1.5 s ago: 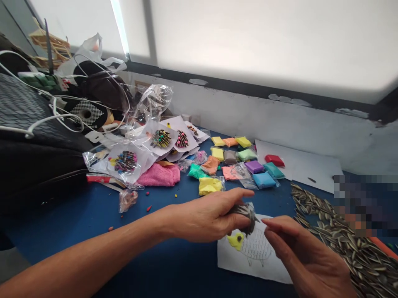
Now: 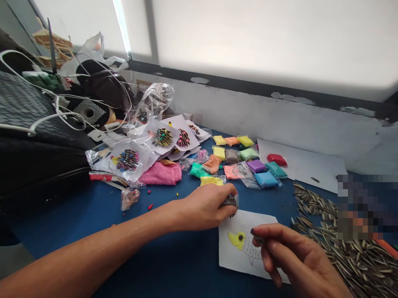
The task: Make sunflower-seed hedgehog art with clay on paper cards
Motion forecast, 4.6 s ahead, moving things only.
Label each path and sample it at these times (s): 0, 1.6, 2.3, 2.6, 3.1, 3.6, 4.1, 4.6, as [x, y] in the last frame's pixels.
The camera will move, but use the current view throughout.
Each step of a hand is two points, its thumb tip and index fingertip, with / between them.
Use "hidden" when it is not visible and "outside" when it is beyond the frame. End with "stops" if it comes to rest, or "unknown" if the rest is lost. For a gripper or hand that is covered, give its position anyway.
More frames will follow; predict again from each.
bag of dark brown clay: [230, 203] [231, 202] [229, 204] [229, 210] [229, 210] [228, 209] [240, 224] [244, 230]
tiny dark clay ball: [256, 239] hidden hidden hidden hidden [230, 235] stops
left hand: [233, 209]/[236, 203] [232, 211]/[237, 204] [227, 218]/[236, 202] [220, 219]/[236, 202] [219, 220]/[235, 202] [219, 219]/[236, 201] [251, 250]/[259, 224] [257, 237]/[263, 232]
right hand: [264, 233]/[250, 232] [250, 234]/[256, 247] [238, 240]/[237, 240] [236, 234]/[232, 233] [234, 236]/[226, 232] [251, 235]/[241, 220] [263, 237]/[260, 228] [255, 241]/[251, 228]

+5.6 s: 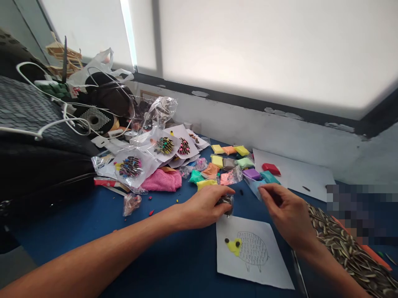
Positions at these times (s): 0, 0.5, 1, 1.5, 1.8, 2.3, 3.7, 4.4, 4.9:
bag of dark brown clay: [227, 203] [228, 201] [223, 195] [218, 187] stops
small clear bag for black clay: [254, 185] [263, 196] [249, 201] [243, 225] [246, 224] [242, 224] [258, 217] [250, 232] [249, 237]
large bag of yellow clay: [206, 184] [206, 184] [195, 181] [196, 186] stops
left hand: [230, 206]/[235, 194] [226, 199]/[239, 186] [242, 183]/[241, 188] [246, 207]/[251, 220] [238, 205]/[250, 217] [240, 206]/[247, 216] [273, 220]/[249, 222] [268, 223]/[248, 215] [269, 232]/[246, 234]
right hand: [259, 188]/[256, 193] [275, 200]/[271, 205] [264, 221]/[259, 216] [255, 220]/[259, 236] [260, 219]/[266, 238] [257, 222]/[255, 221] [256, 224]/[263, 242] unknown

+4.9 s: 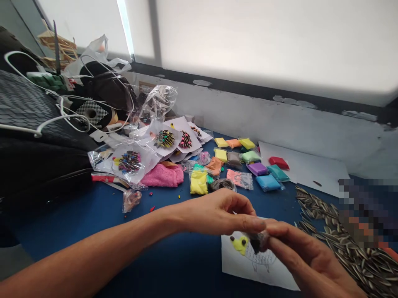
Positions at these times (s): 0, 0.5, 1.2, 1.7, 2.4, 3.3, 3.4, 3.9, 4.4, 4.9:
small clear bag for black clay: [258, 238] [256, 235] [270, 241] [263, 237] [260, 224] [257, 223] [254, 219] [250, 221] stops
left hand: [284, 236]/[255, 236] [270, 210]/[250, 225] [276, 224]/[258, 229] [278, 220]/[256, 224] [265, 212]/[247, 214] [263, 222]/[243, 211] [265, 227]/[243, 208] [241, 230]/[245, 214] [253, 231]/[245, 219] [254, 241]/[252, 222]
right hand: [269, 234]/[262, 243] [258, 243]/[245, 241] [265, 234]/[259, 236] [266, 232]/[260, 244] [272, 232]/[261, 218] [272, 230]/[264, 228] [269, 232]/[265, 224] [262, 243]/[254, 227] [260, 245]/[257, 235] [259, 243]/[257, 239]

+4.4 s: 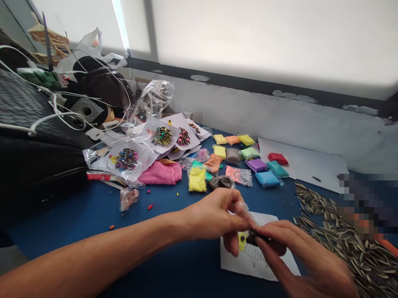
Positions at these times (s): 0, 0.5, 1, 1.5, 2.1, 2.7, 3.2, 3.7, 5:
bag of dark brown clay: [221, 182] [221, 182] [221, 182] [221, 182] [221, 182] [221, 182] [221, 182] [253, 194] [267, 236]
small clear bag for black clay: [249, 220] [250, 219] [259, 216] [255, 210] [258, 208] [238, 190] [204, 188] [180, 186] [180, 186]
left hand: [252, 228]/[245, 216] [253, 238]/[251, 219] [256, 215]/[249, 208] [260, 220]/[242, 198] [260, 209]/[239, 200] [238, 170]/[233, 174] [212, 168]/[209, 176] [242, 196]/[257, 188] [271, 229]/[265, 222]
right hand: [260, 242]/[256, 232] [258, 240]/[257, 235] [276, 229]/[276, 232] [270, 228]/[265, 221] [263, 220]/[261, 232] [269, 228]/[260, 238] [278, 237]/[280, 252] [271, 219]/[265, 227] [275, 223]/[272, 251]

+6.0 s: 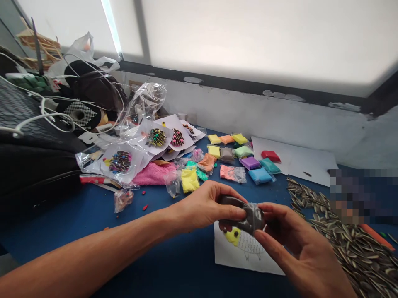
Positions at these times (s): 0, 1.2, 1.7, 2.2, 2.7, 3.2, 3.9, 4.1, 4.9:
bag of dark brown clay: [243, 215] [237, 209] [233, 198] [237, 207] [231, 195] [232, 198] [239, 183] [230, 185] [230, 185]
dark clay lump: hidden [264, 216] [272, 211] [280, 226] [286, 220] [278, 227] [281, 223] [288, 228] [272, 233]
left hand: [252, 216]/[250, 211] [248, 206]/[241, 203] [243, 199]/[240, 199] [244, 224]/[245, 211] [240, 207]/[234, 201] [231, 196]/[236, 189] [244, 185]/[247, 183] [285, 227]/[279, 225] [288, 253]/[276, 229]
right hand: [254, 224]/[255, 212] [256, 217]/[252, 216] [275, 211]/[270, 212] [254, 216]/[254, 214] [266, 214]/[259, 215] [271, 207]/[261, 203] [283, 221]/[271, 211] [286, 231]/[277, 221] [276, 239]/[272, 225]

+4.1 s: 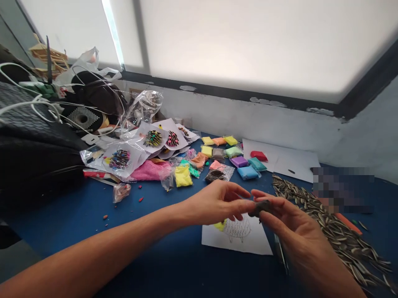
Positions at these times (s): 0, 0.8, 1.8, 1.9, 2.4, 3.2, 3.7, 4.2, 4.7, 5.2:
dark clay lump: [261, 208] [249, 212] [245, 222] [248, 220] [249, 230] [242, 214] [242, 217] [242, 216] [240, 221] [245, 218]
left hand: [258, 206]/[257, 208] [258, 224]/[252, 209] [247, 238]/[242, 220] [248, 230]/[240, 222] [254, 248]/[254, 247] [246, 209]/[247, 217] [249, 214]/[251, 214] [252, 211]/[256, 211] [253, 213]/[247, 217] [249, 233]/[245, 213]
right hand: [258, 208]/[254, 204] [251, 216]/[250, 207] [249, 218]/[251, 230] [253, 214]/[252, 218] [245, 220]/[245, 229] [260, 210]/[252, 201] [246, 216]/[247, 206] [246, 220]/[242, 212] [247, 217]/[245, 220] [250, 216]/[249, 219]

